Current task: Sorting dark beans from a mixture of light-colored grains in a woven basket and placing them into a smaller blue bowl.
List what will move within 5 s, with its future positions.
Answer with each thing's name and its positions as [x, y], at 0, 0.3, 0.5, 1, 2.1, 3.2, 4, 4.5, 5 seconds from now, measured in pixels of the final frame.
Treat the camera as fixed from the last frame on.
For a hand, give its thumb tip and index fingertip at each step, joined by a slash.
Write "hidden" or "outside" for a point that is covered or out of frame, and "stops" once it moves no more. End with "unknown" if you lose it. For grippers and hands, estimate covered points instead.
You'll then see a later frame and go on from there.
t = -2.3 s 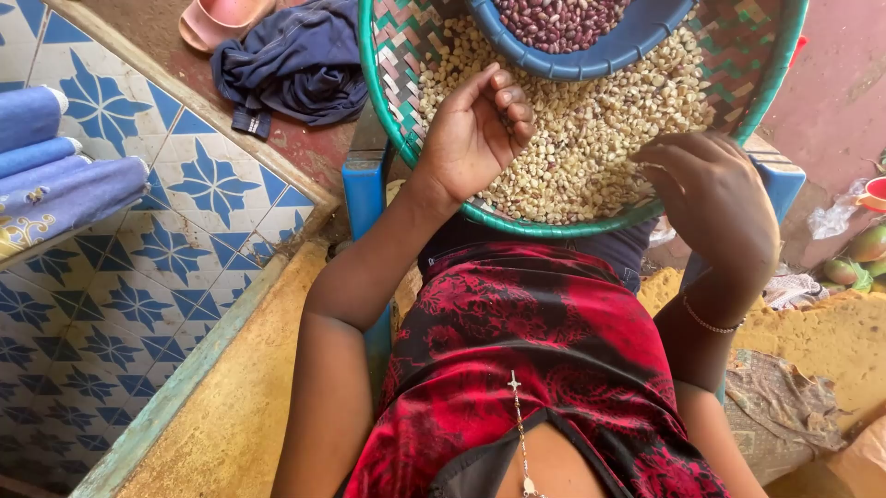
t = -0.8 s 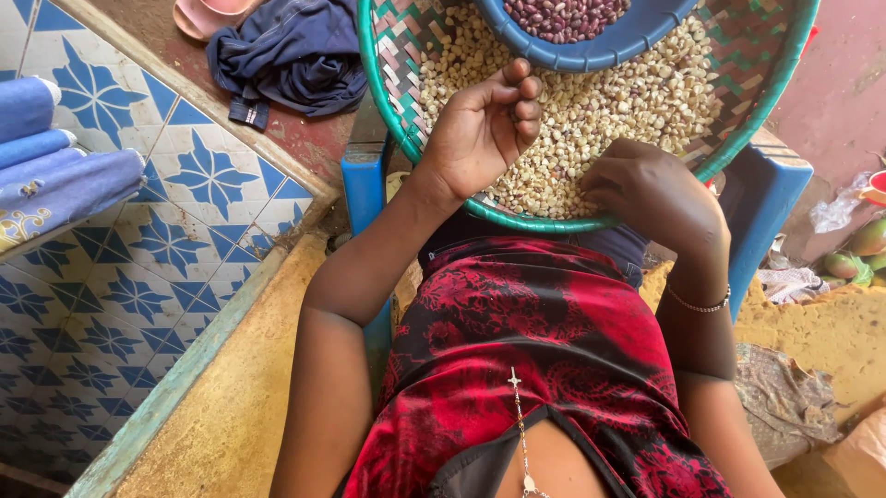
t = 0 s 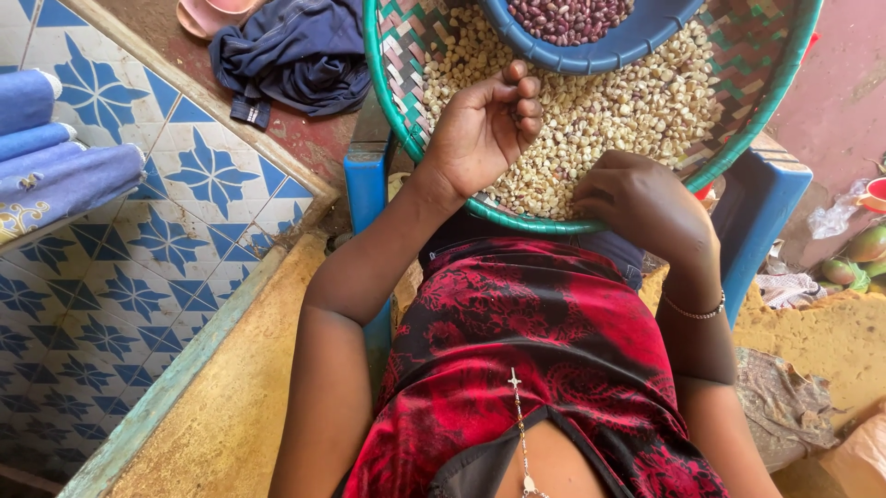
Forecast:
left hand: [517, 92]/[515, 75] [520, 96]/[521, 79] [529, 81]/[564, 80] [511, 69]/[535, 72] [505, 69]/[524, 69] [507, 69]/[526, 70] [505, 68]/[525, 69] [500, 69]/[519, 69] [499, 69]/[517, 69]
right hand: [570, 200]/[574, 204] [614, 152]/[607, 152] [612, 161]/[585, 126] [554, 178]/[558, 162] [613, 138]/[602, 137] [600, 123]/[593, 125] [528, 191]/[538, 177] [704, 134]/[659, 146] [614, 164]/[611, 157]

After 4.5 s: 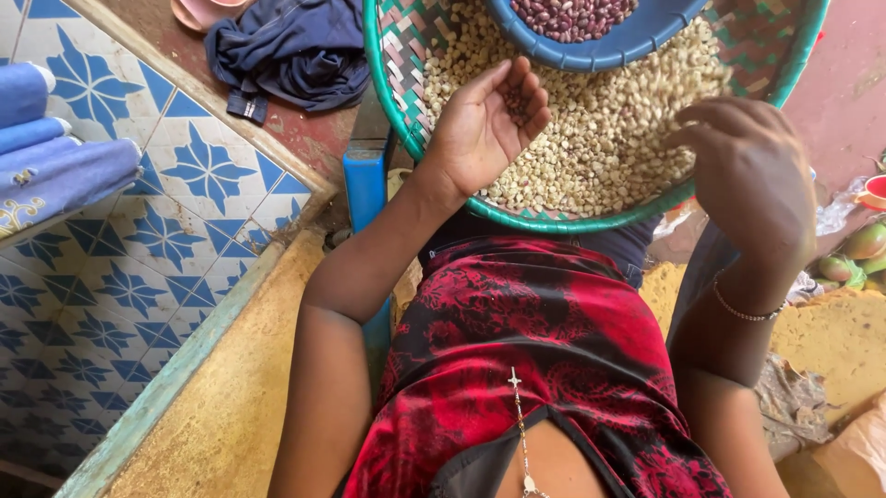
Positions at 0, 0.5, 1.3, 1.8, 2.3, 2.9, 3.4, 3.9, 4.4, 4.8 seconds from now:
right hand: [711, 131]/[665, 143] [619, 161]/[616, 155] [614, 99]/[611, 100] [681, 133]/[661, 136] [643, 160]/[643, 157] [679, 127]/[647, 128] [608, 130]/[604, 125] [605, 122]/[586, 117] [583, 130]/[581, 128] [630, 122]/[610, 124]

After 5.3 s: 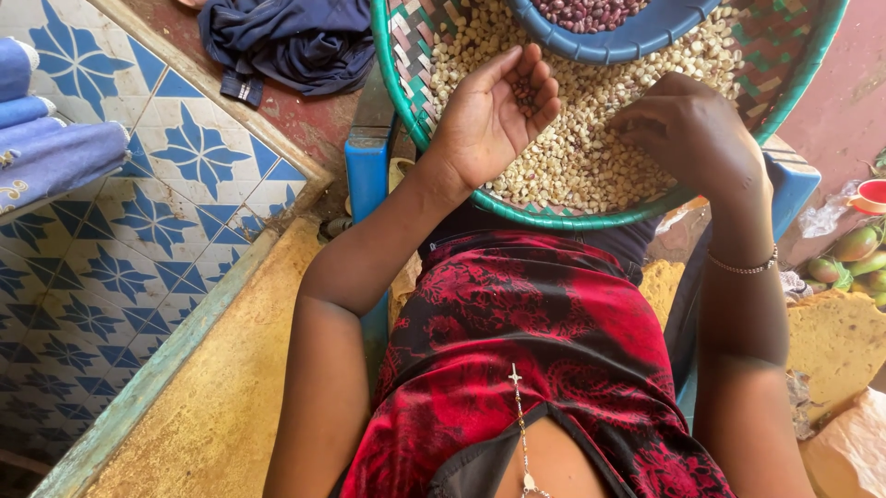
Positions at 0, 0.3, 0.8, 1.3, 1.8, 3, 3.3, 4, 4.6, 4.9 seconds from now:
right hand: [625, 132]/[614, 126] [621, 133]/[617, 126] [643, 116]/[634, 113] [598, 131]/[595, 119] [539, 181]/[527, 166] [549, 188]/[543, 170] [643, 163]/[629, 169] [660, 151]/[659, 138] [699, 130]/[697, 126] [678, 124]/[653, 114]

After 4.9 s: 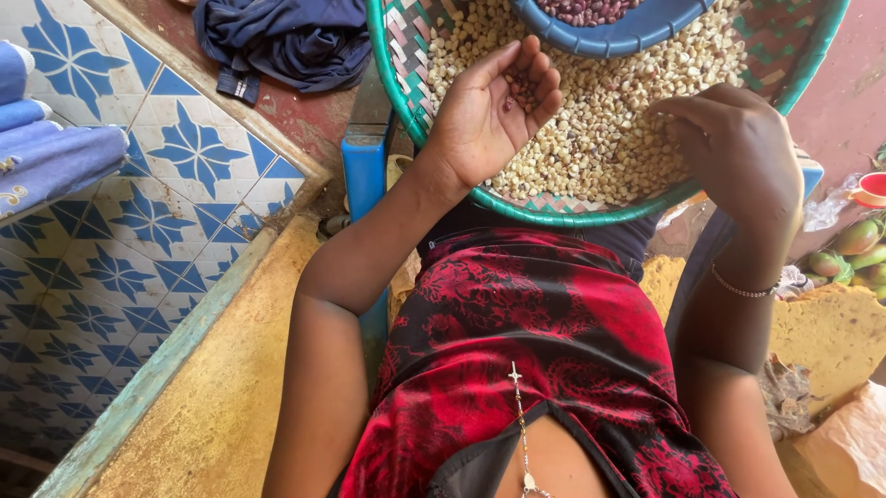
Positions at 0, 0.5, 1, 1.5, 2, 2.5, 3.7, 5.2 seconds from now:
handful of dark red beans: [521, 90] [520, 90] [521, 89] [533, 105] [519, 86] [518, 84] [517, 86] hidden
left hand: [513, 47]/[536, 44] [513, 48]/[536, 45] [514, 47]/[537, 44] [535, 63]/[563, 63] [512, 41]/[536, 38] [513, 39]/[536, 35] [509, 44]/[532, 41] [610, 114]/[595, 63]
right hand: [681, 118]/[656, 109] [659, 116]/[654, 113] [690, 98]/[679, 96] [608, 119]/[607, 103] [569, 131]/[571, 132] [559, 156]/[553, 139] [569, 139]/[573, 125] outside

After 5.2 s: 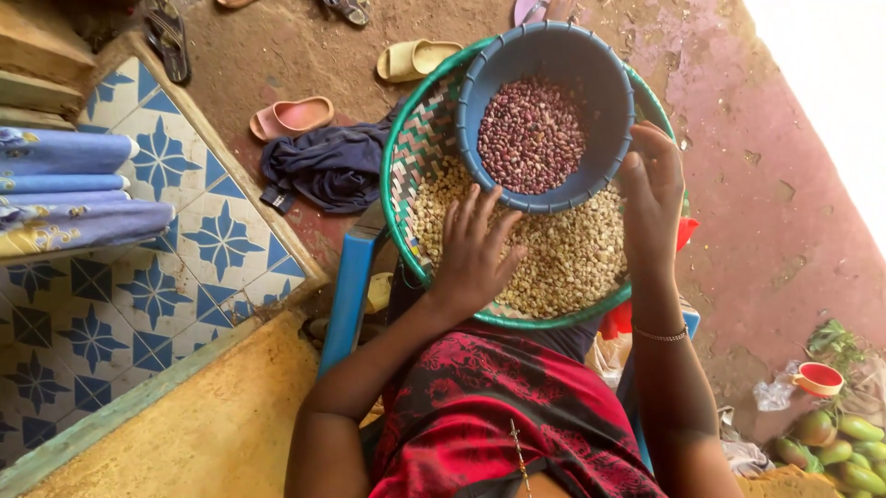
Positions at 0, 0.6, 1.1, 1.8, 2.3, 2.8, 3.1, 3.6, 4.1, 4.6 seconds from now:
left hand: [525, 246]/[517, 213] [523, 240]/[496, 210] [482, 259]/[494, 240] [506, 245]/[514, 249] [521, 246]/[518, 240] [519, 246]/[525, 245] [523, 254]/[524, 251] [543, 235]/[559, 232] [520, 214]/[544, 212] [501, 200]/[504, 220]
right hand: [625, 153]/[632, 124] [599, 202]/[611, 196] [569, 253]/[544, 238] [591, 218]/[585, 204] [597, 213]/[581, 204] [583, 251]/[582, 244] [580, 259]/[579, 243] [574, 253]/[572, 240] [582, 229]/[563, 218] [597, 219]/[578, 221]

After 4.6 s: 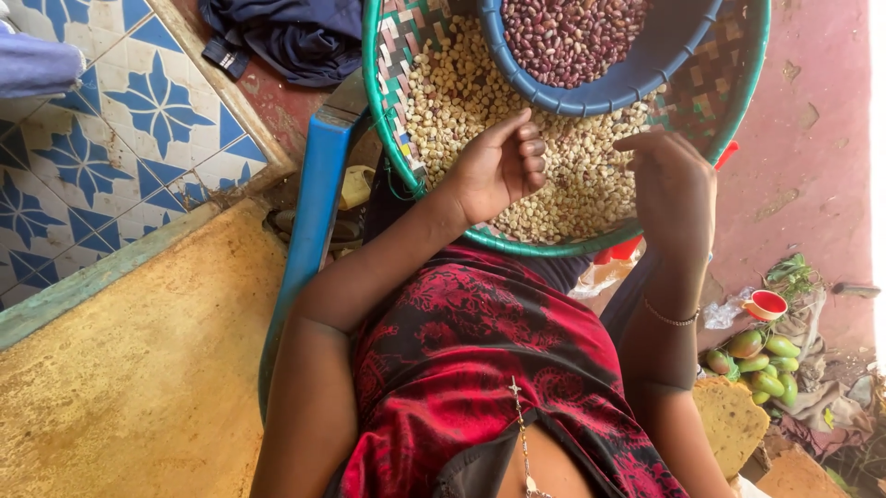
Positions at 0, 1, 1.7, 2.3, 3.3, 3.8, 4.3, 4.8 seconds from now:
left hand: [526, 108]/[525, 135] [538, 115]/[558, 124] [515, 101]/[508, 126] [504, 98]/[489, 127] [510, 98]/[499, 124] [510, 98]/[499, 124] [516, 99]/[521, 115] [522, 109]/[533, 121]
right hand: [643, 148]/[620, 148] [573, 169]/[580, 153] [599, 151]/[572, 155] [550, 170]/[548, 165] [577, 141]/[570, 129] [568, 150]/[570, 140] [580, 142]/[577, 143] [589, 165]/[573, 157]

